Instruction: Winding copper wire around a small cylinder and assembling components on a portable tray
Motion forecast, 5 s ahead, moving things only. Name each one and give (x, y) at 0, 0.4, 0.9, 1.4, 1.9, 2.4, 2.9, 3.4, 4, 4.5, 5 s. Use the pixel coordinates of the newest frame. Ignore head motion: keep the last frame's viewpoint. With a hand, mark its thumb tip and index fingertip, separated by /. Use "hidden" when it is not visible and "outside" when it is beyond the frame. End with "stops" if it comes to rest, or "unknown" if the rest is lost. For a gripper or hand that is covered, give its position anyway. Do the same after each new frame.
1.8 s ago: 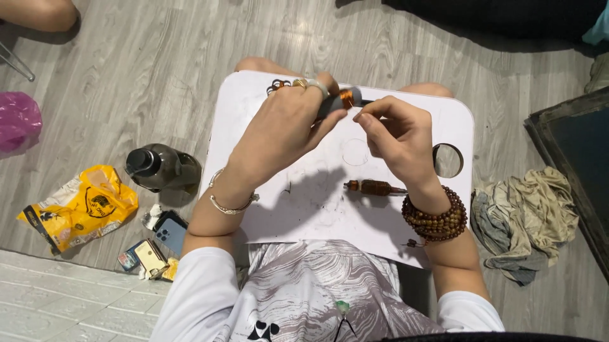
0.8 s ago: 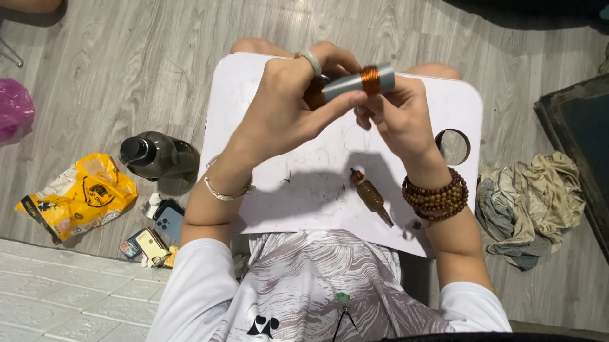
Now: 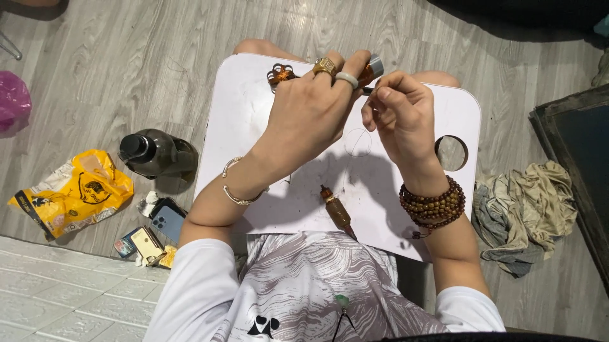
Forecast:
grey tube wound with copper wire: (358, 76) (356, 74) (353, 81) (367, 90) (334, 84) (362, 96) (372, 101) (364, 98) (322, 76) (307, 64) (219, 44)
brown motor rotor with metal shaft: (337, 212) (335, 212) (335, 212) (335, 212) (335, 212) (335, 212) (335, 212) (335, 212) (335, 212) (329, 205) (337, 166)
left hand: (349, 84)/(360, 45) (363, 79)/(364, 47) (370, 87)/(365, 54) (380, 100)/(378, 58) (355, 92)/(354, 49) (376, 105)/(379, 69) (379, 106)/(387, 73) (374, 103)/(376, 66) (339, 80)/(328, 39) (333, 67)/(310, 22) (259, 36)/(216, 2)
right hand: (381, 90)/(379, 91) (378, 92)/(372, 87) (374, 108)/(371, 103) (367, 110)/(364, 123) (361, 128)/(343, 113) (376, 116)/(361, 117) (380, 118)/(372, 121) (361, 108)/(359, 125) (333, 123)/(332, 129) (346, 133)/(343, 135) (365, 138)/(362, 139)

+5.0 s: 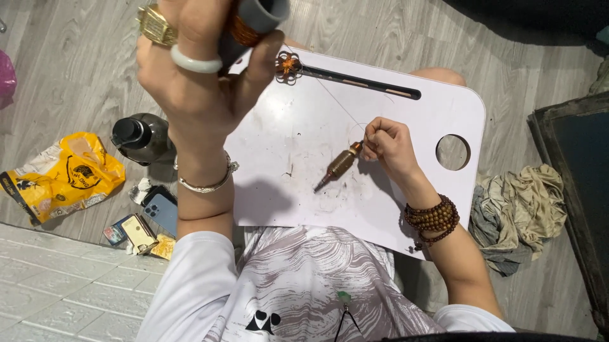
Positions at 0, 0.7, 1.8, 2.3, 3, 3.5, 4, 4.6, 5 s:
grey tube wound with copper wire: (241, 33) (165, 18) hidden (358, 92) (360, 142) (371, 96) (348, 102) (364, 96) (349, 102)
brown motor rotor with metal shaft: (341, 164) (360, 138) (394, 126) (416, 143) (403, 146) hidden hidden (402, 144) (403, 147)
left hand: (282, 26)/outside outside outside (387, 109)/(395, 59) (376, 154)/(365, 141) (394, 111)/(386, 75) (353, 116)/(345, 95) (386, 114)/(384, 82) (357, 118)/(349, 98)
right hand: (371, 138)/(368, 139) (394, 156)/(390, 158) (393, 164)/(390, 162) (420, 147)/(413, 93) (381, 105)/(374, 104) (398, 119)/(386, 119) (377, 104)/(370, 110) (387, 102)/(379, 108) (380, 106)/(378, 116)

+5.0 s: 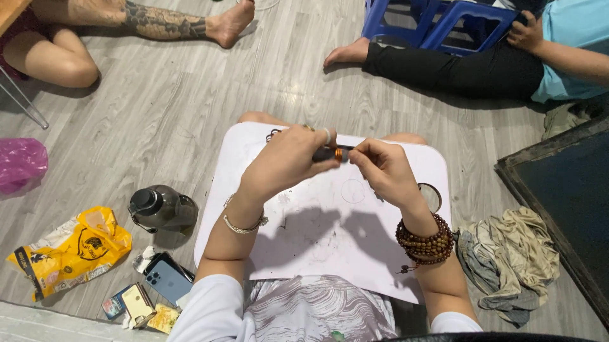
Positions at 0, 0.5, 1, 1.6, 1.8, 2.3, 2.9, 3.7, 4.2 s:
grey tube wound with copper wire: (325, 154) (341, 153) (345, 149) (339, 118) (334, 162) (323, 183) (334, 171) (351, 136) (360, 145)
brown motor rotor with metal shaft: (373, 184) (375, 187) (368, 183) (361, 178) (369, 188) (362, 192) stops
left hand: (334, 166)/(325, 151) (359, 165)/(356, 138) (357, 157)/(355, 138) (350, 126)/(344, 100) (347, 174)/(341, 160) (331, 198)/(316, 179) (329, 182)/(326, 173) (366, 143)/(365, 120) (373, 153)/(371, 121)
right hand: (351, 155)/(351, 163) (357, 161)/(355, 169) (357, 164)/(347, 167) (353, 157)/(347, 158) (355, 155)/(351, 157) (347, 179)/(346, 177) (348, 171)/(348, 168) (374, 154)/(374, 151) (379, 155)/(365, 147)

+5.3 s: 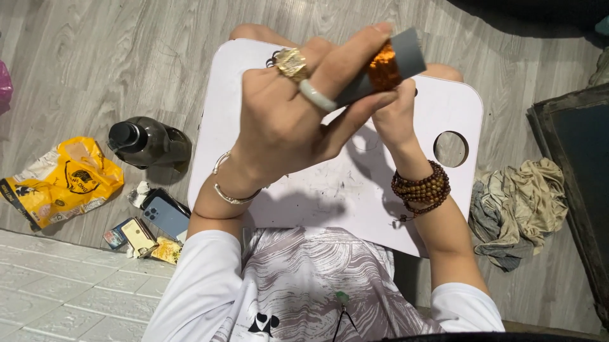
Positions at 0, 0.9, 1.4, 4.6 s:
grey tube wound with copper wire: (362, 81) (236, 90) (126, 71) (321, 105)
left hand: (387, 86)/(378, 29) (282, 88)/(229, 37) (153, 49)/(74, 2) (342, 124)/(345, 69)
right hand: (360, 91)/(357, 80) (339, 119)/(338, 119) (354, 128)/(354, 130) (408, 110)/(397, 78)

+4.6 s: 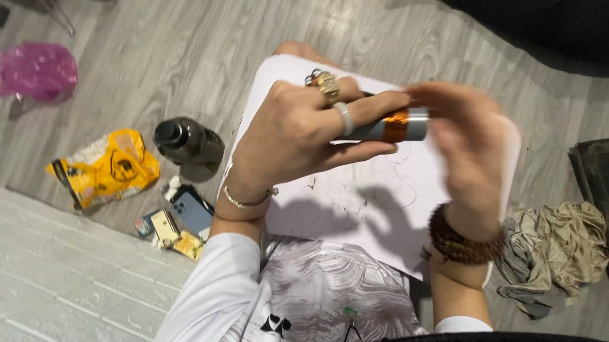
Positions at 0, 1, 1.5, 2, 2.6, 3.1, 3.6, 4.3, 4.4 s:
grey tube wound with copper wire: (373, 127) (378, 87) (380, 75) (383, 110) (367, 133) (395, 81) (406, 90) stops
left hand: (390, 147)/(402, 98) (392, 107)/(399, 58) (391, 98)/(386, 66) (391, 127)/(382, 97) (375, 148)/(367, 124) (397, 92)/(419, 48) (405, 104)/(431, 67) (409, 103)/(432, 67) (408, 105)/(433, 72)
right hand: (451, 139)/(444, 107) (396, 127)/(386, 127) (403, 119)/(393, 119) (404, 117)/(396, 118) (399, 112)/(393, 115) (401, 120)/(396, 120) (427, 117)/(448, 96) (429, 125)/(434, 104) (427, 125)/(426, 116)

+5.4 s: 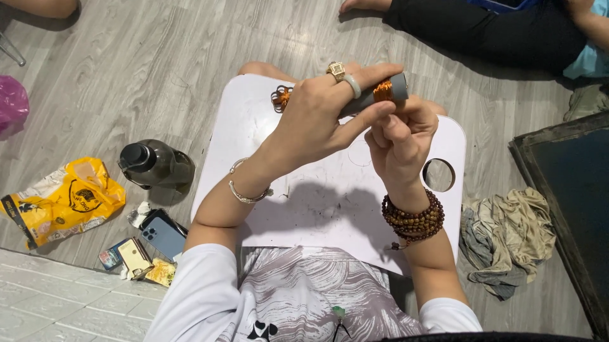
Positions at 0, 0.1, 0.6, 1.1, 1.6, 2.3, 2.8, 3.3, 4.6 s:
grey tube wound with copper wire: (364, 99) (366, 97) (363, 98) (350, 88) (368, 94) (369, 91) (330, 75) (257, 51) (140, 33)
left hand: (388, 109)/(395, 67) (389, 107)/(394, 68) (386, 107)/(392, 70) (380, 98)/(382, 55) (394, 104)/(395, 60) (391, 98)/(389, 61) (366, 82)/(348, 37) (296, 49)/(264, 9) (163, 20)/outside
right hand: (390, 122)/(390, 114) (390, 118)/(388, 110) (387, 107)/(379, 105) (371, 115)/(378, 87) (394, 112)/(390, 108) (388, 104)/(377, 97) (353, 99)/(352, 97) (347, 105)/(346, 105) (387, 115)/(387, 117)

